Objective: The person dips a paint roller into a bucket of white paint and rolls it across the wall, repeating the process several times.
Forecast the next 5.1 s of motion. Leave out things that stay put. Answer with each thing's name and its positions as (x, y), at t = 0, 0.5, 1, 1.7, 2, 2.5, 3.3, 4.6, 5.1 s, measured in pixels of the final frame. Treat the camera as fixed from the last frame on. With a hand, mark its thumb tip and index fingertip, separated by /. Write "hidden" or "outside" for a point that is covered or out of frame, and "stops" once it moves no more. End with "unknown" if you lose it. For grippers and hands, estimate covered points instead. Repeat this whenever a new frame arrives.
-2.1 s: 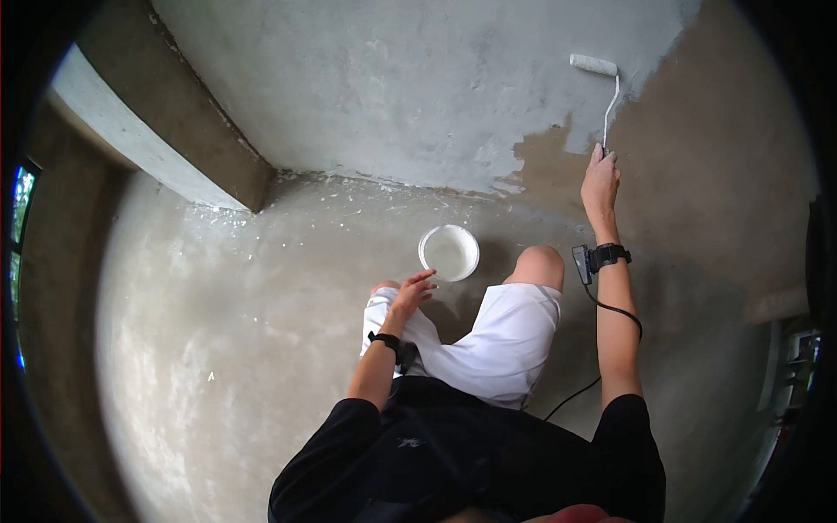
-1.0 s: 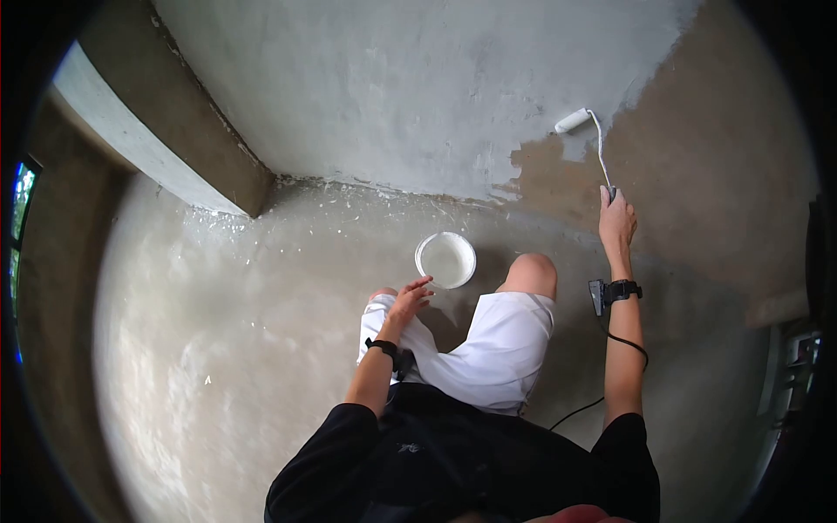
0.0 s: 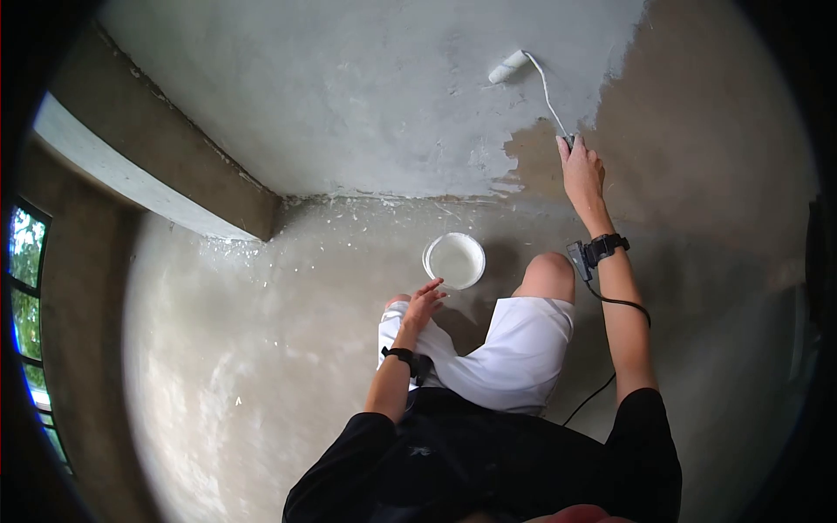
small white paint roller: (507, 67) (570, 148) (508, 85) (525, 112) (545, 124) (527, 110) (546, 131) (453, 224) (464, 252)
white paint bucket: (454, 260) (454, 260) (454, 260) (454, 260) (454, 260) (454, 260) (454, 260) (433, 249) (444, 277)
left hand: (437, 292)/(441, 280) (436, 290)/(440, 279) (429, 284)/(431, 275) outside outside outside (352, 256)/(342, 254) (433, 222)/(439, 232) (440, 237)/(450, 248)
right hand: (563, 142)/(578, 149) (591, 206)/(601, 217) (559, 155)/(575, 159) (573, 172)/(588, 179) (584, 184)/(597, 193) (572, 174)/(584, 183) (590, 185)/(602, 192) (480, 271)/(490, 275) (485, 284)/(494, 282)

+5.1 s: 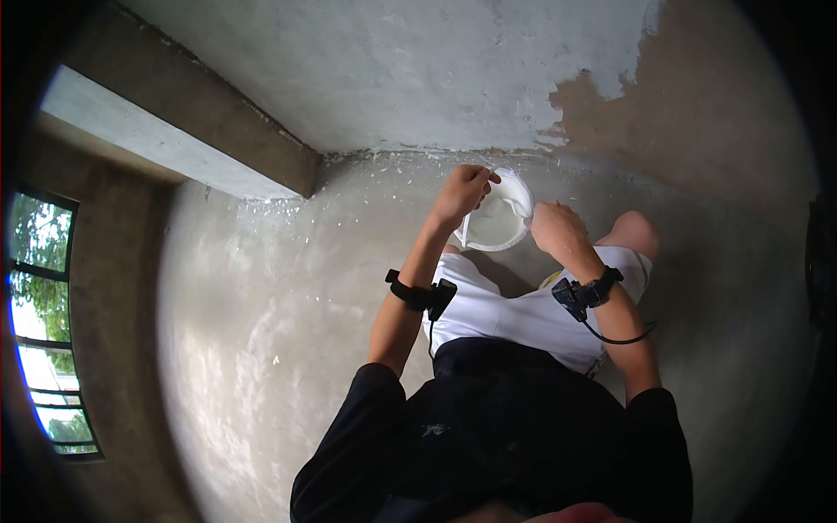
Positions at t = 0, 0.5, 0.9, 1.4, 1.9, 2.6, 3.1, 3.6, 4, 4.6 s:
small white paint roller: (513, 190) (458, 188) (454, 187) (459, 176) (495, 155) (482, 166) (541, 107) (614, 64) (610, 62) (603, 90)
white paint bucket: (493, 213) (456, 192) (448, 193) (452, 193) (478, 175) (475, 187) (477, 183) (473, 198) (483, 209) (481, 208)
left hand: (490, 172)/(498, 184) (424, 132)/(455, 150) (406, 134)/(437, 147) (413, 139)/(444, 146) (439, 150)/(450, 144) (448, 145)/(459, 140) (445, 146)/(456, 139) (461, 175)/(472, 172) (484, 194)/(489, 196) (459, 213)/(461, 211)
right hand: (534, 222)/(542, 222) (555, 239)/(564, 220) (544, 241)/(558, 234) (541, 240)/(556, 230) (555, 231)/(570, 224) (557, 251)/(573, 254) (607, 206)/(613, 226) (637, 131)/(634, 154) (632, 133)/(629, 157) (623, 150)/(621, 174)

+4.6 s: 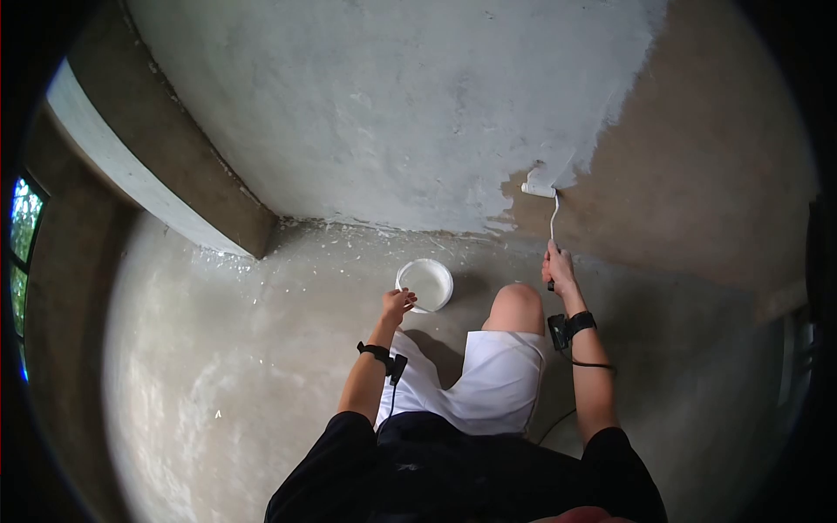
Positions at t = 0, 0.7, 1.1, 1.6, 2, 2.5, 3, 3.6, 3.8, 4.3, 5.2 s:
small white paint roller: (539, 190) (534, 203) (533, 144) (540, 187) (523, 136) (534, 202) (563, 150) (550, 166) (556, 154) (520, 207) (553, 210)
left hand: (407, 290)/(409, 288) (405, 305)/(409, 302) stops
right hand: (551, 239)/(548, 258) (544, 245)/(542, 265) (556, 215)/(556, 226) (553, 236)/(555, 248) (545, 204)/(547, 215) (546, 247)/(546, 260) (566, 214)/(561, 235) (556, 227)/(551, 246) (557, 218)/(552, 238) (532, 251)/(532, 265) (561, 259)/(561, 271)

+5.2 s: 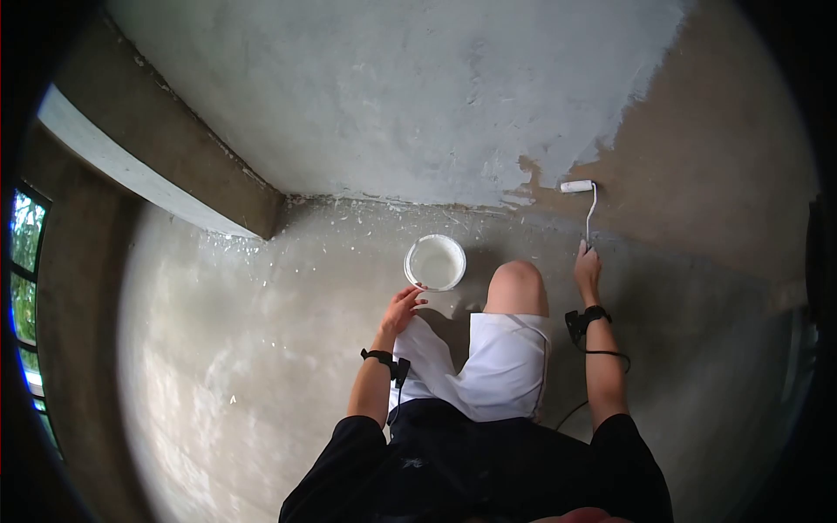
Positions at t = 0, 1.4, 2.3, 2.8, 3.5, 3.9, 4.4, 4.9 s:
small white paint roller: (577, 186) (542, 159) (534, 164) (527, 156) (529, 166) (533, 169) (525, 160) (481, 162)
right hand: (585, 241)/(585, 254) (546, 223)/(541, 238) (544, 226)/(546, 235) (543, 222)/(547, 232) (545, 226)/(551, 235) (547, 227)/(552, 236) (556, 219)/(567, 225) (528, 204)/(540, 200)

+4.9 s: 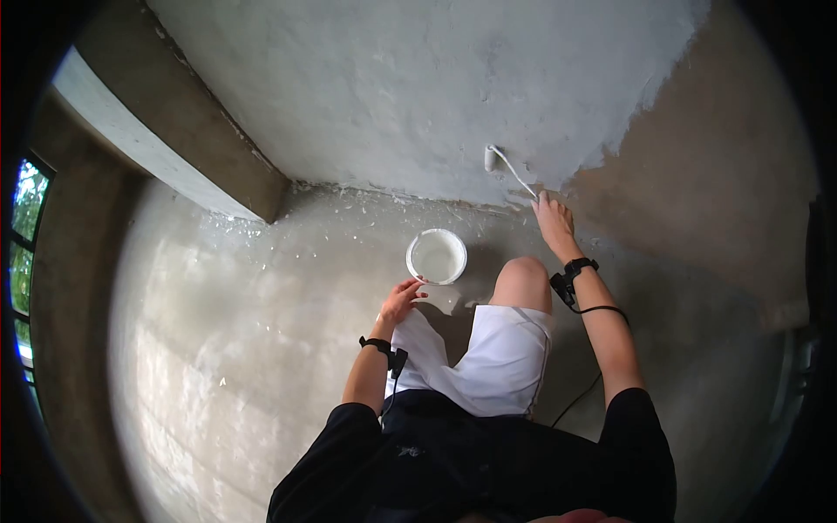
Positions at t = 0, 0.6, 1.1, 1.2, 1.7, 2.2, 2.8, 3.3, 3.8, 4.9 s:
small white paint roller: (490, 158) (556, 176) (485, 171) (488, 172) (554, 187) (538, 184) (542, 170) stops
right hand: (534, 202)/(546, 200) (586, 227)/(598, 230) (525, 208)/(539, 204) (528, 210)/(541, 206) (573, 237)/(573, 255) (547, 222)/(542, 239) (551, 217)/(544, 234) stops

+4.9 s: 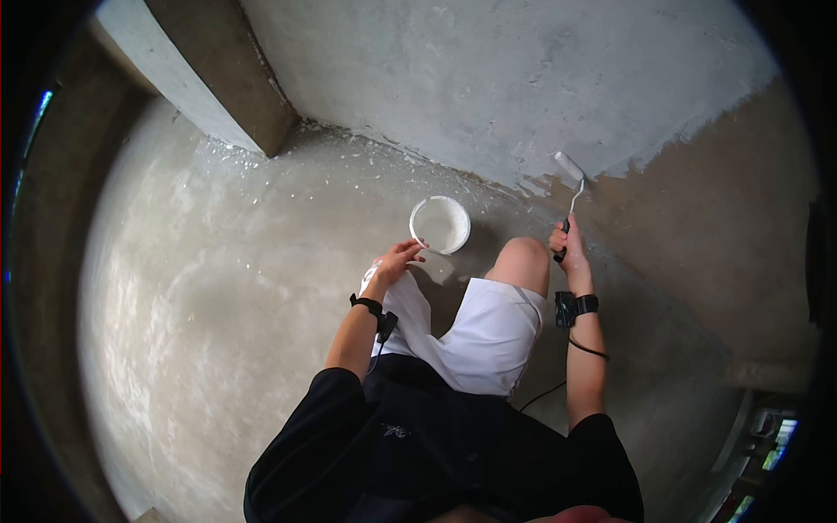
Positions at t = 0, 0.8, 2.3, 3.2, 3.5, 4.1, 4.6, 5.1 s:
small white paint roller: (569, 166) (546, 180) (487, 194) (481, 213) (473, 218) (473, 187) (465, 188) (484, 168)
white paint bucket: (439, 225) (439, 225) (459, 193) (491, 200) (481, 197) (478, 199) (452, 191) (457, 193)
left hand: (421, 246)/(425, 243) (419, 247)/(423, 245) (461, 190)/(464, 192) (481, 206)/(485, 210) (471, 198)/(478, 201) (452, 182)/(461, 169) (442, 174)/(451, 161) (443, 173)/(452, 161)
right hand: (572, 212)/(562, 226) (552, 213)/(543, 225) (558, 234)/(575, 261) (529, 254)/(536, 253) (539, 250)/(539, 242) (554, 246)/(553, 233) (537, 260)/(545, 270) (554, 244)/(553, 272)

